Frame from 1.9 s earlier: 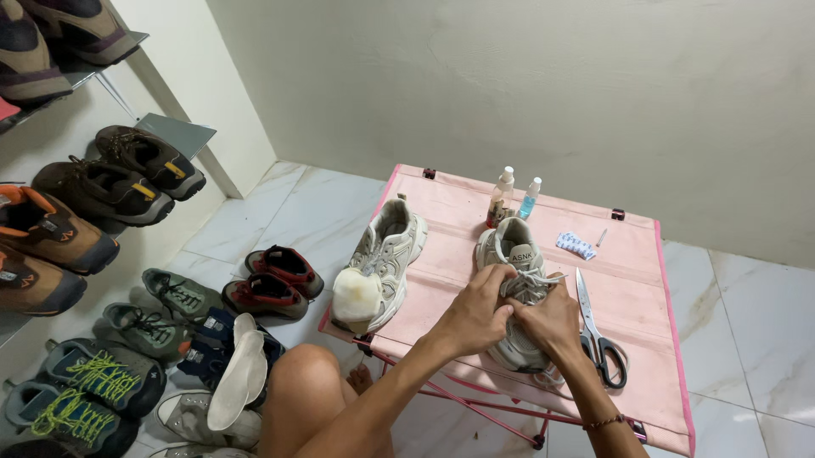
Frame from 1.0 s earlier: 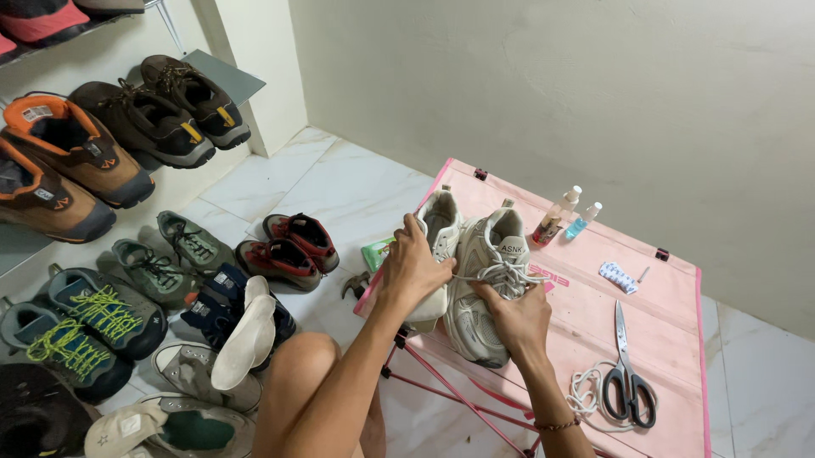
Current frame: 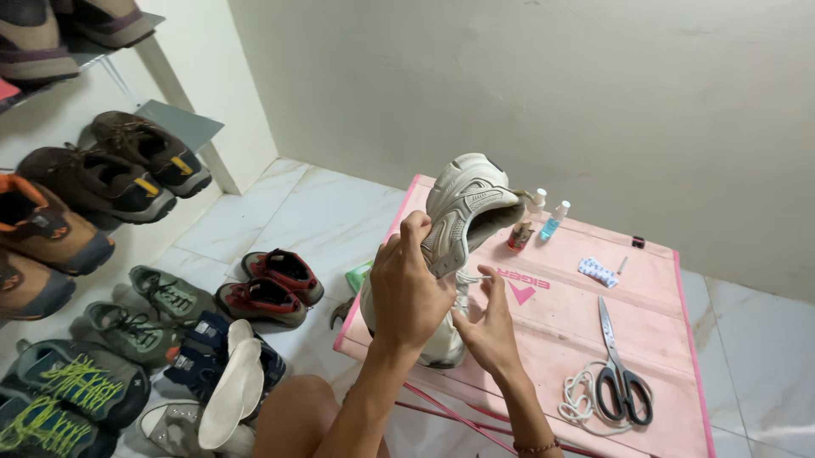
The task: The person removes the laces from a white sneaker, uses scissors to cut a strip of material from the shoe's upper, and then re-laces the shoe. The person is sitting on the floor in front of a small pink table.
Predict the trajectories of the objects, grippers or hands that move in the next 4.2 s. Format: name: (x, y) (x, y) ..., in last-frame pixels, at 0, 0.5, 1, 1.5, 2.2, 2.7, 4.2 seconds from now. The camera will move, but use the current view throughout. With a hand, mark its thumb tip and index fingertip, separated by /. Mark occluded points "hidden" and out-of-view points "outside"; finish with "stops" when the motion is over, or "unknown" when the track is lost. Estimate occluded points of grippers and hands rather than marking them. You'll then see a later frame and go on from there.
white sneaker without laces: (448, 235) (533, 305) (549, 336) (541, 342) (538, 333) (531, 332) (526, 330)
left hand: (446, 270)/(428, 221) (547, 324)/(526, 282) (545, 321)/(539, 294) (538, 327)/(543, 302) (515, 344)/(548, 298) (523, 337)/(536, 330) (520, 304)/(523, 274)
right hand: (453, 314)/(479, 267) (548, 333)/(543, 286) (557, 303)/(571, 317) (574, 324)/(571, 345) (574, 318)/(584, 279) (569, 362)/(547, 334) (561, 340)/(569, 328)

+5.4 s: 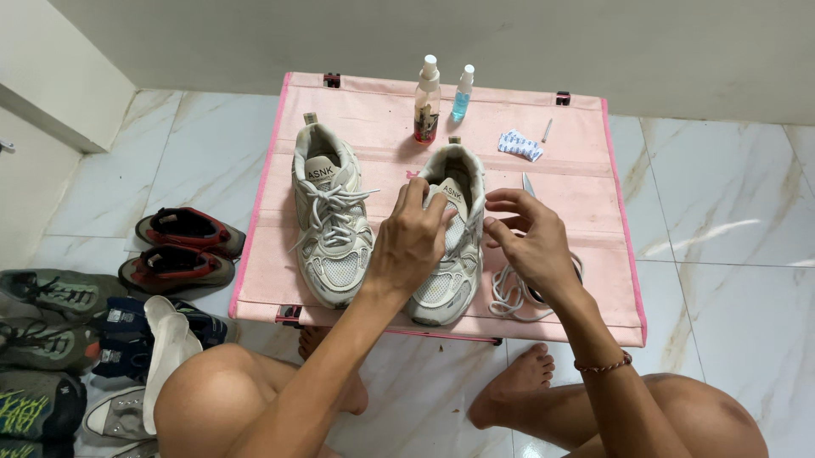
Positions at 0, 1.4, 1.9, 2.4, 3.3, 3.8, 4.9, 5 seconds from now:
white sneaker without laces: (448, 235) (451, 232) (472, 236) (475, 240) (475, 238) (472, 238) (465, 236) (461, 234)
black-handled scissors: (534, 216) (534, 216) (534, 216) (534, 216) hidden hidden (546, 241) (547, 236)
left hand: (452, 212)/(442, 211) (470, 239)/(464, 242) (468, 224)/(461, 243) (479, 222)/(461, 244) (478, 221)/(456, 247) (475, 220)/(456, 243) (450, 212)/(447, 193) (445, 209)/(441, 191)
right hand: (487, 221)/(487, 195) (494, 272)/(480, 262) (504, 223)/(508, 231) (503, 223)/(511, 216) (505, 200)/(506, 204) (503, 199)/(506, 205) (548, 268)/(569, 241) (548, 267)/(571, 234)

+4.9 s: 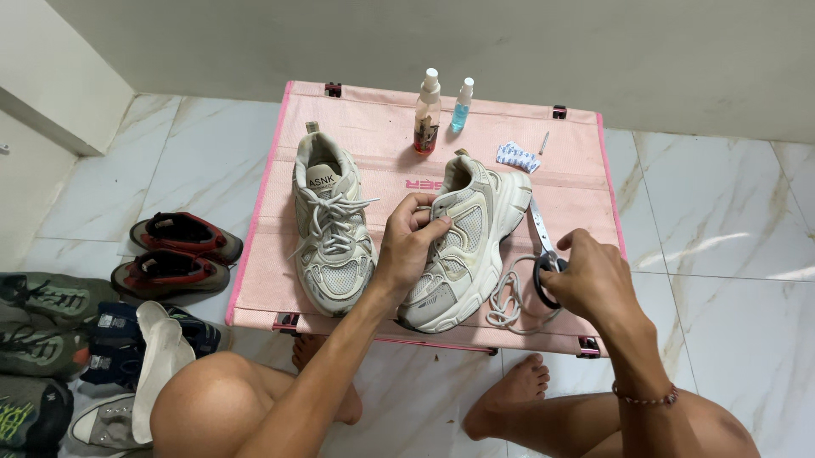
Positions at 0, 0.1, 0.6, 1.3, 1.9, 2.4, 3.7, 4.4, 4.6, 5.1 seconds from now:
black-handled scissors: (546, 251) (549, 246) (535, 228) (515, 234) (513, 232) (525, 218) (522, 228) stops
right hand: (545, 277)/(566, 251) (545, 277)/(568, 244) (548, 271)/(547, 239) (540, 269)/(528, 236) (540, 261)/(524, 233) (531, 260)/(532, 219) (529, 268)/(532, 231) (539, 262)/(533, 232) (546, 256)/(538, 236) (533, 264)/(540, 234)

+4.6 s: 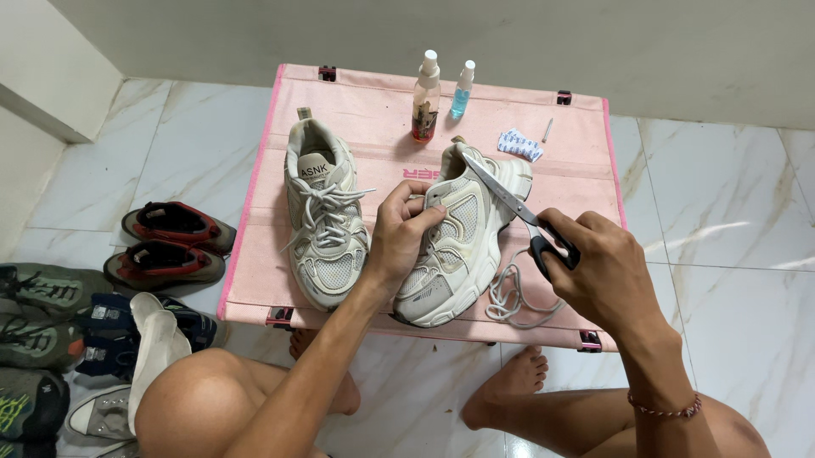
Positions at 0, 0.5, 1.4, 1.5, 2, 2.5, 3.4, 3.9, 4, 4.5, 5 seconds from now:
black-handled scissors: (530, 219) (528, 220) (522, 222) (526, 217) (517, 218) (519, 220) (516, 221) (539, 209) (538, 208) (532, 222) (555, 218)
left hand: (443, 207)/(439, 196) (446, 208)/(440, 197) (444, 211)/(443, 194) (445, 211)/(444, 193) (445, 211)/(444, 194) (447, 210)/(445, 193) (450, 209)/(448, 191) (459, 204)/(452, 186) (466, 213)/(457, 190) stops
right hand: (549, 250)/(540, 229) (535, 258)/(543, 227) (534, 266)/(538, 236) (537, 260)/(543, 227) (524, 262)/(530, 231) (529, 265)/(533, 235) (524, 269)/(522, 232) (537, 252)/(542, 220) (534, 249)/(540, 219) (530, 267)/(538, 239) (548, 252)/(566, 228)

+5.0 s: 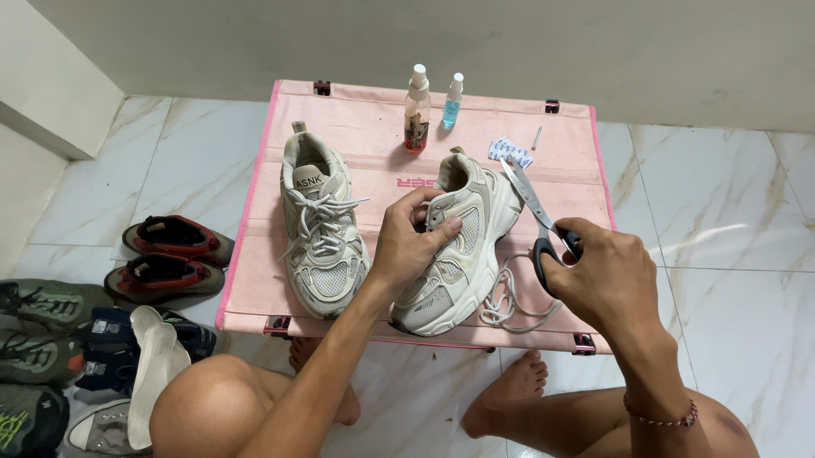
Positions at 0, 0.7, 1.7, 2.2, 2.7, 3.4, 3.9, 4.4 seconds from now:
white sneaker without laces: (457, 246) (456, 245) (463, 247) (473, 237) (479, 249) (463, 240) (497, 232) (482, 232)
black-handled scissors: (545, 223) (545, 253) (546, 242) (566, 206) (537, 213) (517, 214) (541, 203) (520, 219)
left hand: (462, 221)/(453, 199) (459, 220)/(450, 200) (464, 223)/(457, 201) (472, 249)/(498, 256) (462, 237)/(471, 248) (519, 324)/(499, 297) (493, 298)/(472, 284) (469, 288)/(455, 269)
right hand: (539, 255)/(556, 232) (557, 286)/(572, 300) (552, 280)/(556, 246) (548, 232)/(560, 210) (525, 235)/(532, 221) (502, 240)/(506, 223) (525, 222)/(533, 209) (504, 247)/(518, 227)

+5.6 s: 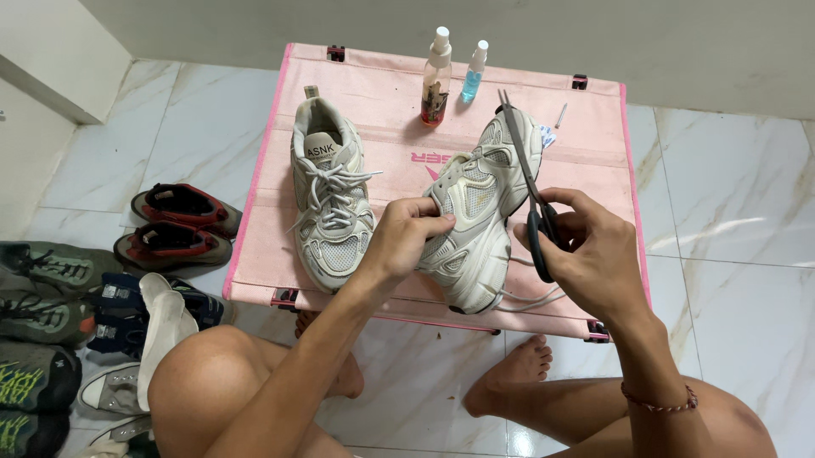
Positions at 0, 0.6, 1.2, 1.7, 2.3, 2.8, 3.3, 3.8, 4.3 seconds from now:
black-handled scissors: (534, 197) (532, 240) (550, 231) (575, 204) (550, 223) (556, 221) (553, 220) stops
left hand: (457, 221)/(459, 230) (428, 187)/(444, 211) (436, 185)/(434, 219) (468, 228)/(467, 226) (467, 229)/(468, 218) (464, 227)/(468, 215) (458, 232)/(464, 225) (456, 228)/(462, 224) (464, 216)/(441, 234)
right hand: (516, 232)/(532, 202) (559, 264)/(542, 243) (588, 262)/(560, 234) (593, 243)/(587, 207) (579, 258)/(561, 235) (578, 253)/(569, 227) (574, 252)/(564, 230) (568, 252)/(560, 230) (566, 253)/(556, 232)

